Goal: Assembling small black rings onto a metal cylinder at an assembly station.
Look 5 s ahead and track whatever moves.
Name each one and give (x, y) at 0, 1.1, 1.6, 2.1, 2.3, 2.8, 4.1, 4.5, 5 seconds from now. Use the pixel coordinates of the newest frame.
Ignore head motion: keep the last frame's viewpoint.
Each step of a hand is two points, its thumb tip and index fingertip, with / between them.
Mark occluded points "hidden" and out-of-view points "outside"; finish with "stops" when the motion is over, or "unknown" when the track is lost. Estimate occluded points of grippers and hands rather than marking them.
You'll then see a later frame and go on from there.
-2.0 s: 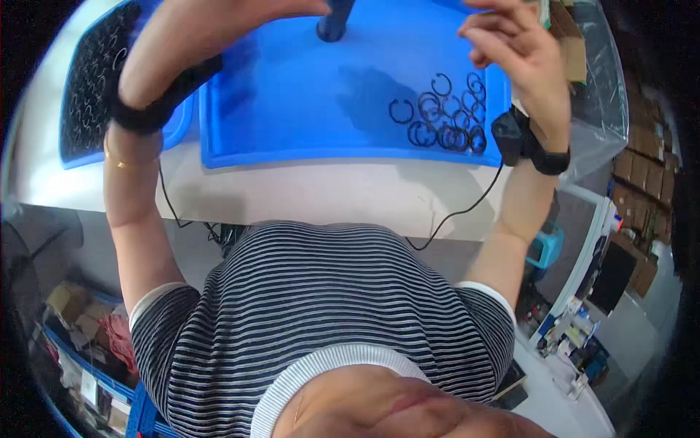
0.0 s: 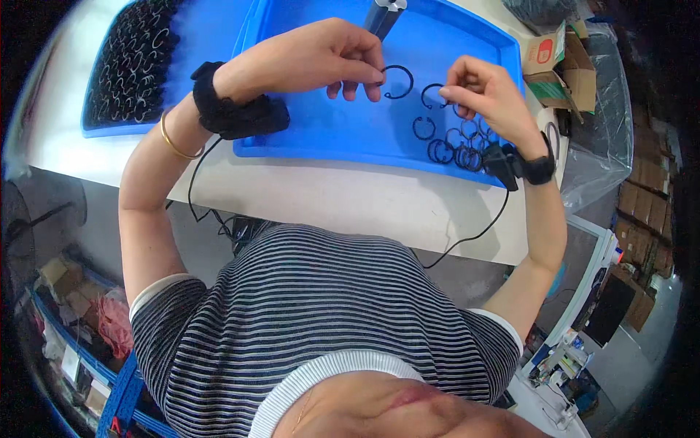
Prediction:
black retaining ring: (397, 82) (421, 73) (418, 66) (416, 76) (415, 76) (409, 72) outside (386, 2) (380, 16)
black retaining ring: (434, 96) (430, 113) stops
left hand: (383, 77)/(376, 83) (397, 58)/(412, 52) (399, 60)/(416, 46) (390, 90)/(423, 49) (387, 88)/(421, 49) (384, 89)/(417, 48) (381, 26)/outside (376, 10)/outside (371, 19)/outside
right hand: (440, 88)/(449, 88) (435, 53)/(433, 72) (444, 64)/(440, 74) (433, 75)/(436, 84) (432, 76)/(435, 84) (427, 72)/(427, 78) (458, 70)/(456, 65) (449, 75)/(448, 71) (442, 79)/(442, 75)

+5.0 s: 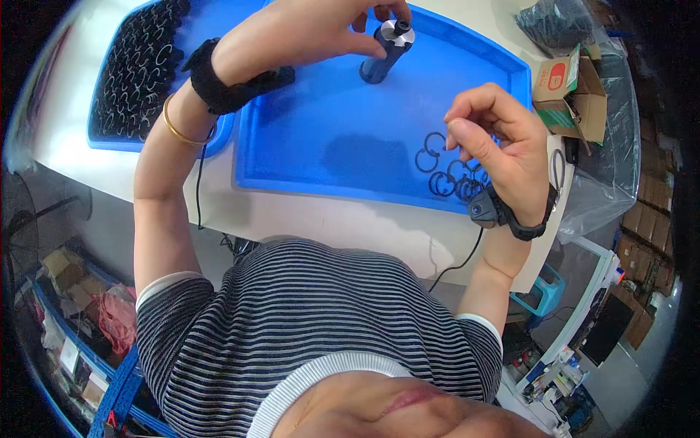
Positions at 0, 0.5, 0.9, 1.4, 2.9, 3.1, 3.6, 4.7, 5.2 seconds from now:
black retaining ring: (435, 143) (435, 143) (435, 143) (447, 150) (423, 126) (423, 124) (417, 122) (397, 39) hidden
left hand: (381, 49)/(401, 14) (360, 60)/(377, 7) (360, 107)/(373, 53) (371, 136)/(401, 96) (407, 126)/(425, 107) (405, 130)/(428, 104) (392, 143)/(424, 102) (385, 41)/(404, 14) (384, 54)/(404, 10)
right hand: (449, 125)/(450, 119) (489, 105)/(491, 87) (442, 163)/(442, 133) (443, 158)/(449, 133) (444, 125)/(442, 89) (442, 123)/(443, 86) (439, 121)/(442, 82) (479, 128)/(483, 91) (480, 130)/(482, 91)

